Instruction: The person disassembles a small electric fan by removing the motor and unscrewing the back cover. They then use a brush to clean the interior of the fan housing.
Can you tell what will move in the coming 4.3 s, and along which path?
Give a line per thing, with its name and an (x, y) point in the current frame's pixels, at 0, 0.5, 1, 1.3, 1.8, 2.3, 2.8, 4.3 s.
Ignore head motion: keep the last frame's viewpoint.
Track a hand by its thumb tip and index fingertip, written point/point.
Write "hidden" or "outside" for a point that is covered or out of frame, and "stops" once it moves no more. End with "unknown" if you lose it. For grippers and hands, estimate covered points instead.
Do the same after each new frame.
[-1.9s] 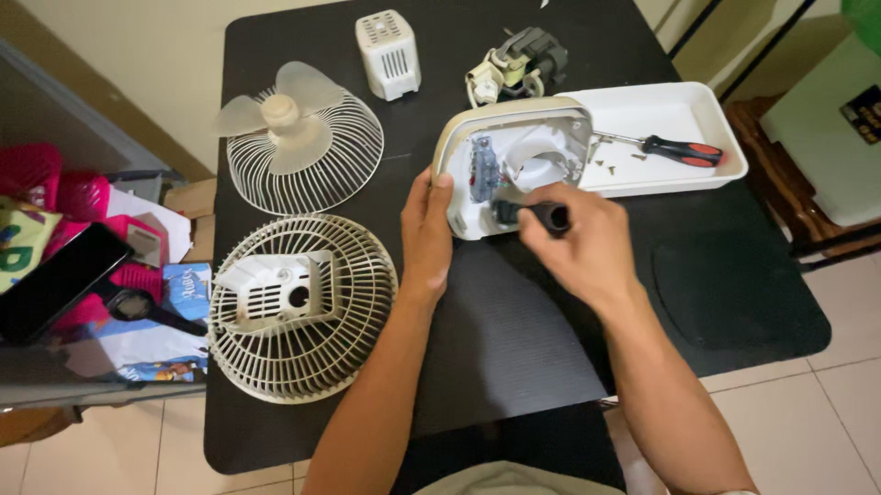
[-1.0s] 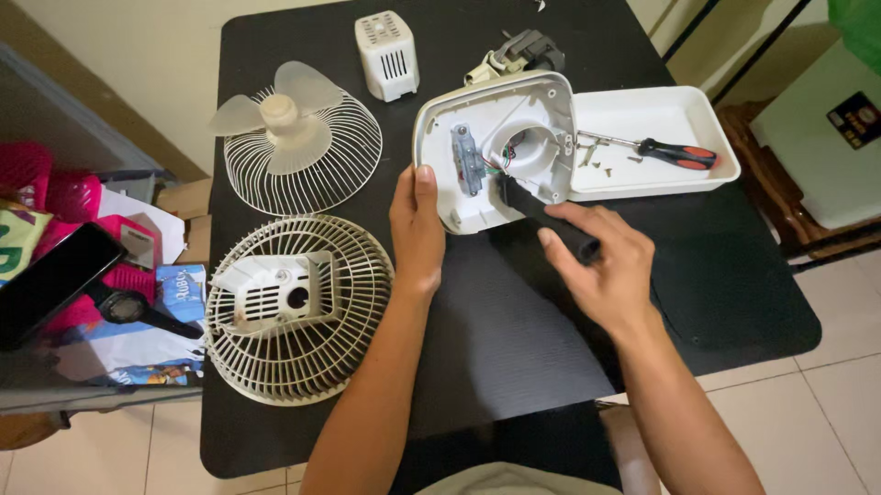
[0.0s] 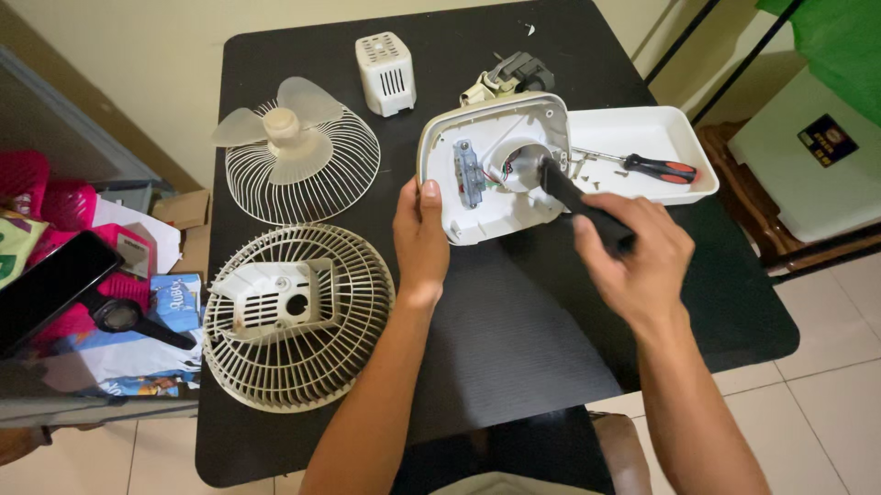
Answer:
black cleaning brush: (584, 206) (573, 170) (549, 186) (560, 187) (529, 185) (578, 164) (589, 168) (590, 212)
right hand: (580, 218)/(591, 198) (591, 176)/(587, 165) (546, 211)/(555, 186) (554, 202)/(567, 179) (534, 197)/(544, 172) (565, 172)/(581, 149) (588, 191)/(594, 168) (576, 225)/(592, 205)

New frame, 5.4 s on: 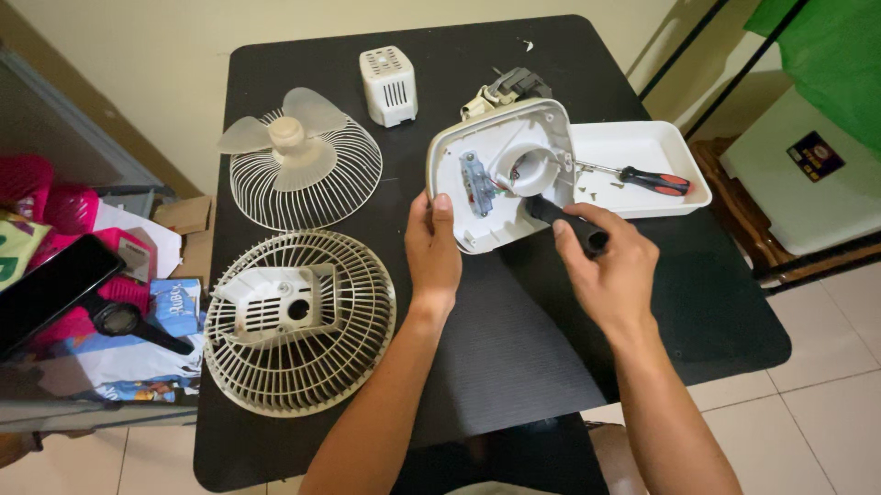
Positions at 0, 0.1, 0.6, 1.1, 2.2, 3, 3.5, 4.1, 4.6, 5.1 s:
black cleaning brush: (564, 223) (570, 219) (559, 221) (545, 231) (540, 243) (537, 217) (537, 220) (525, 229) (525, 219) (501, 200)
right hand: (559, 222)/(574, 206) (565, 219)/(578, 206) (559, 214)/(569, 209) (549, 235)/(559, 221) (548, 245)/(556, 233) (538, 205)/(550, 203) (543, 202)/(545, 204) (531, 214)/(531, 211) (543, 202)/(541, 201) (487, 188)/(495, 191)

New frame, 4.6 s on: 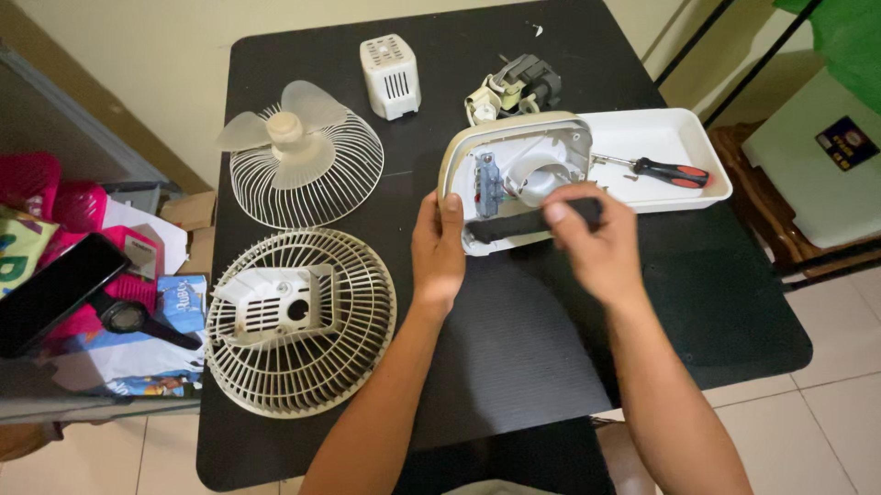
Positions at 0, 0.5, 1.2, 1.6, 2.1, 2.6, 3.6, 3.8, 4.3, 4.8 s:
white plastic fan base housing: (513, 180) (516, 187) (518, 186) (518, 186) (517, 186) (517, 186) (520, 188) (522, 187) stops
black cleaning brush: (531, 221) (505, 203) (514, 200) (520, 211) (507, 218) (508, 220) (505, 220) (523, 220) (566, 166) (574, 188)
left hand: (452, 198)/(460, 190) (454, 200)/(462, 191) (455, 199)/(462, 189) (456, 198)/(462, 187) (455, 199)/(461, 188) (458, 199)/(463, 188) (459, 201)/(466, 189) (460, 201)/(470, 188) (458, 202)/(468, 184) (434, 204)/(460, 186)
right hand: (551, 204)/(550, 202) (491, 190)/(500, 193) (519, 188)/(525, 187) (528, 198)/(533, 196) (515, 198)/(521, 200) (519, 201)/(524, 203) (510, 203)/(521, 203) (526, 195)/(534, 200) (620, 128)/(604, 153) (597, 172)/(604, 179)

